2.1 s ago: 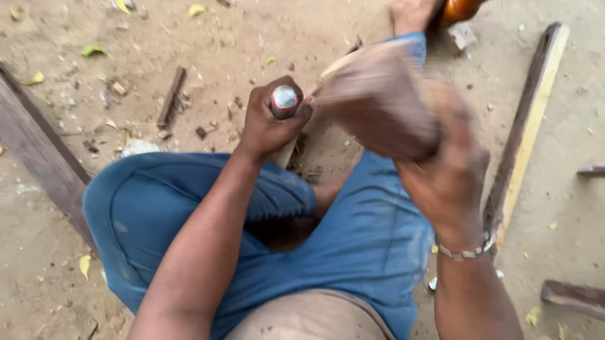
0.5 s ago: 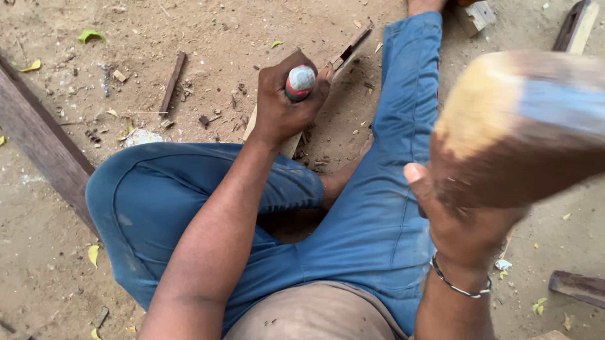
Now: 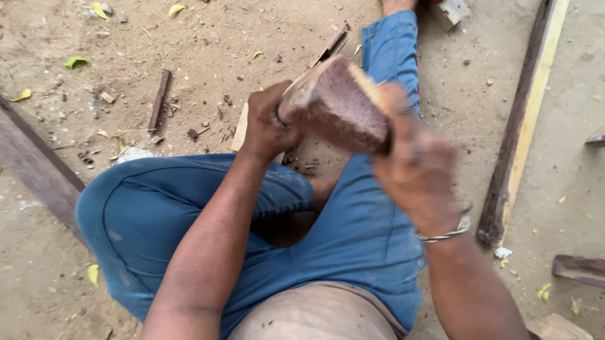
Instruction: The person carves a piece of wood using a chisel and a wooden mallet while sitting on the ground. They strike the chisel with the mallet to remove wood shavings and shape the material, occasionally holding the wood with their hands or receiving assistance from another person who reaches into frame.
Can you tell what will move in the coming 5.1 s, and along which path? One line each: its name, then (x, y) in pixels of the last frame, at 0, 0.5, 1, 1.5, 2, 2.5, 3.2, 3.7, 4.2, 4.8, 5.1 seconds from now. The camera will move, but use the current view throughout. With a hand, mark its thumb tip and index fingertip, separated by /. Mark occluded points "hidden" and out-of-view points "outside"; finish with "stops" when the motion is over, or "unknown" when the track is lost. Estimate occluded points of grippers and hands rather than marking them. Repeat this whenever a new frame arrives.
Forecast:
chisel with green and red handle: (282, 115) (272, 101) (259, 95) (284, 65) (302, 89) (291, 96) (315, 96) (374, 76) (361, 78) (288, 91) (281, 102)
wooden mallet: (342, 111) (334, 88) (375, 122) (439, 115) (525, 171) (348, 93) (362, 108) (402, 86) (392, 83) (374, 97) (411, 74)
slotted light and dark wood piece: (320, 62) (320, 62) (320, 62) (320, 62) (320, 62) (320, 62) (320, 62) (305, 91) (299, 85) (265, 114) (265, 114)
left hand: (319, 96)/(304, 97) (305, 106)/(303, 85) (265, 46)/(262, 61) (320, 54)/(301, 66) (333, 80)/(315, 87) (327, 96)/(318, 90) (339, 104)/(321, 64) (280, 146)/(260, 124) (281, 144)/(255, 117) (313, 93)/(291, 77) (314, 86)/(297, 79)
right hand: (383, 128)/(406, 86) (359, 119)/(390, 62) (349, 152)/(390, 107) (383, 147)/(426, 111) (416, 136)/(476, 99) (370, 141)/(399, 70) (328, 147)/(336, 116) (368, 97)/(366, 93) (361, 97)/(361, 93) (340, 130)/(352, 99) (370, 97)/(388, 84)

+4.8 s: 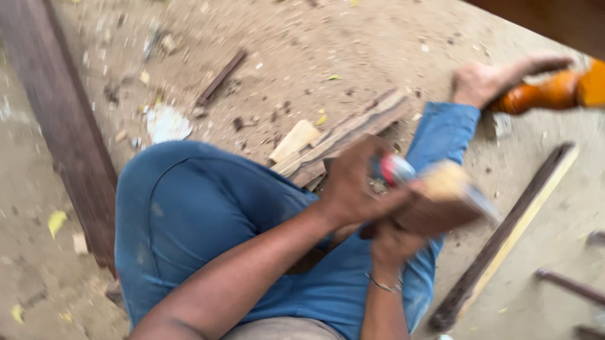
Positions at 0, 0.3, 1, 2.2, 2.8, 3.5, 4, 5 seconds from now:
chisel with green and red handle: (380, 168) (360, 166) (358, 144) (378, 167) (368, 151) (382, 176) (363, 151) (366, 154)
wooden mallet: (435, 206) (492, 223) (572, 225) (526, 233) (587, 253) (547, 229) outside (594, 258)
left hand: (405, 187)/(390, 158) (408, 180)/(398, 166) (400, 145)/(387, 127) (419, 191)/(418, 173) (406, 162)/(400, 140) (408, 202)/(417, 186) (402, 147)/(388, 136) (407, 164)/(399, 144)
right hand: (385, 209)/(414, 194) (436, 209)/(458, 208) (524, 187)/(551, 189) (438, 230)/(488, 221) (497, 219)/(552, 178) (449, 228)/(491, 225) (479, 213)/(515, 173) (495, 227)/(525, 222)

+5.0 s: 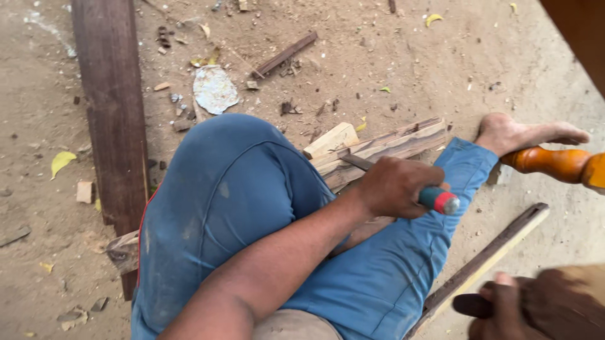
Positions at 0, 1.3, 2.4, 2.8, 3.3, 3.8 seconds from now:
chisel with green and red handle: (399, 181) (314, 132) (413, 129) (428, 193) (408, 186) (398, 202)
wooden mallet: (553, 304) (411, 230) (391, 224) (408, 241) (452, 302) (441, 317)
slotted light and dark wood piece: (348, 163) (378, 165) (382, 144) stops
left hand: (434, 201)/(434, 183) (357, 159)/(358, 130) (408, 149)/(419, 118) (435, 230)/(427, 203) (406, 216)/(429, 193) (392, 221)/(429, 208)
right hand: (484, 266)/(508, 267) (387, 233)/(388, 230) (367, 229)/(372, 224) (377, 240)/(386, 235) (422, 280)/(449, 285) (435, 296)/(452, 303)

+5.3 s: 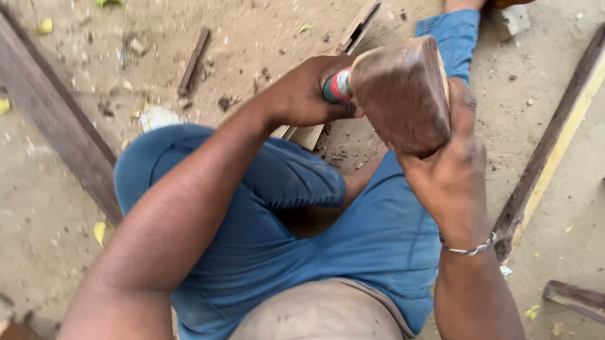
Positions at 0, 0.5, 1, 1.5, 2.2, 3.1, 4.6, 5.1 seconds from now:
chisel with green and red handle: (336, 87) (341, 78) (357, 100) (332, 81) (364, 108) (401, 95) (450, 7) (345, 54)
wooden mallet: (405, 102) (478, 136) (528, 187) (430, 108) (396, 129) (420, 117) (448, 123) (459, 125)
slotted light and dark wood piece: (288, 130) (288, 130) (288, 130) (288, 130) (288, 130) (289, 117) (413, 123) (413, 123)
left hand: (352, 107)/(354, 79) (363, 92)/(359, 67) (372, 107)/(378, 84) (348, 101)/(352, 68) (376, 138)/(359, 50) (277, 150)/(266, 126) (456, 37)/(443, 11) (373, 22)/(354, 26)
right hand: (389, 140)/(455, 81) (406, 157)/(447, 134) (475, 170)/(531, 150) (392, 137)/(439, 98) (371, 152)/(370, 134) (391, 130)/(395, 119) (405, 137)/(450, 118) (415, 134)/(445, 117)

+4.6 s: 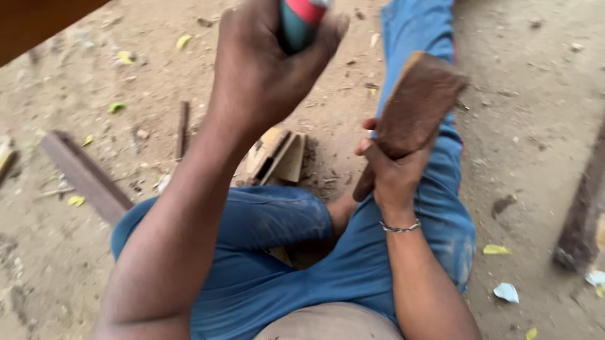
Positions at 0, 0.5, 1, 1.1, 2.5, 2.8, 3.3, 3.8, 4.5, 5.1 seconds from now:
chisel with green and red handle: (299, 28) (237, 104) (187, 98) (265, 124) (331, 106) (331, 98) (344, 105) (364, 93) (384, 74) (334, 85)
wooden mallet: (411, 115) (425, 113) (415, 114) (418, 120) (484, 126) (505, 126) (501, 122) (500, 115) (537, 111) (404, 96)
left hand: (323, 51)/(296, 34) (250, 67)/(235, 78) (282, 90)/(267, 102) (301, 106)/(281, 117) (384, 68)/(375, 64) (378, 66)/(366, 73) (405, 76)/(392, 77) (402, 82)/(394, 57) (394, 89)/(389, 59) (351, 100)/(342, 78)
right hand: (364, 145)/(415, 107) (372, 139)/(409, 108) (369, 141)/(401, 115) (368, 141)/(404, 112) (423, 151)/(468, 121) (457, 138)/(482, 119) (457, 130)/(480, 116) (456, 128)/(478, 114) (488, 101)/(507, 96) (434, 98)/(450, 60)

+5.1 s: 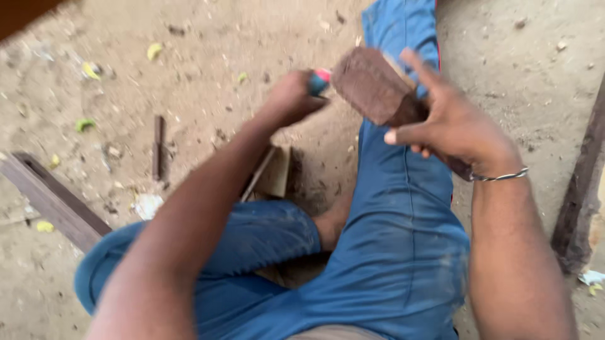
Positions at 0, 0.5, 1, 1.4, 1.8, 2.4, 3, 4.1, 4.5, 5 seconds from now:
chisel with green and red handle: (315, 85) (253, 118) (289, 113) (221, 144) (218, 152) (245, 121) (290, 122) (273, 116) (270, 118) (269, 131)
wooden mallet: (388, 94) (387, 81) (388, 91) (381, 87) (384, 91) (418, 70) (430, 98) (423, 24) (333, 45) outside
left hand: (334, 100)/(323, 77) (239, 43)/(237, 63) (294, 121)/(289, 99) (273, 157)/(272, 147) (263, 160)/(258, 148) (309, 125)/(289, 90) (307, 88)/(302, 81) (279, 78)/(274, 62) (270, 85)/(270, 72) (272, 91)/(272, 80)
right hand: (419, 96)/(434, 54) (362, 124)/(387, 86) (361, 117)/(385, 90) (359, 120)/(383, 92) (357, 118)/(382, 89) (380, 105)/(412, 77) (378, 115)/(417, 93) (391, 55)/(414, 40) (327, 73)/(337, 20) (338, 69)/(353, 12)

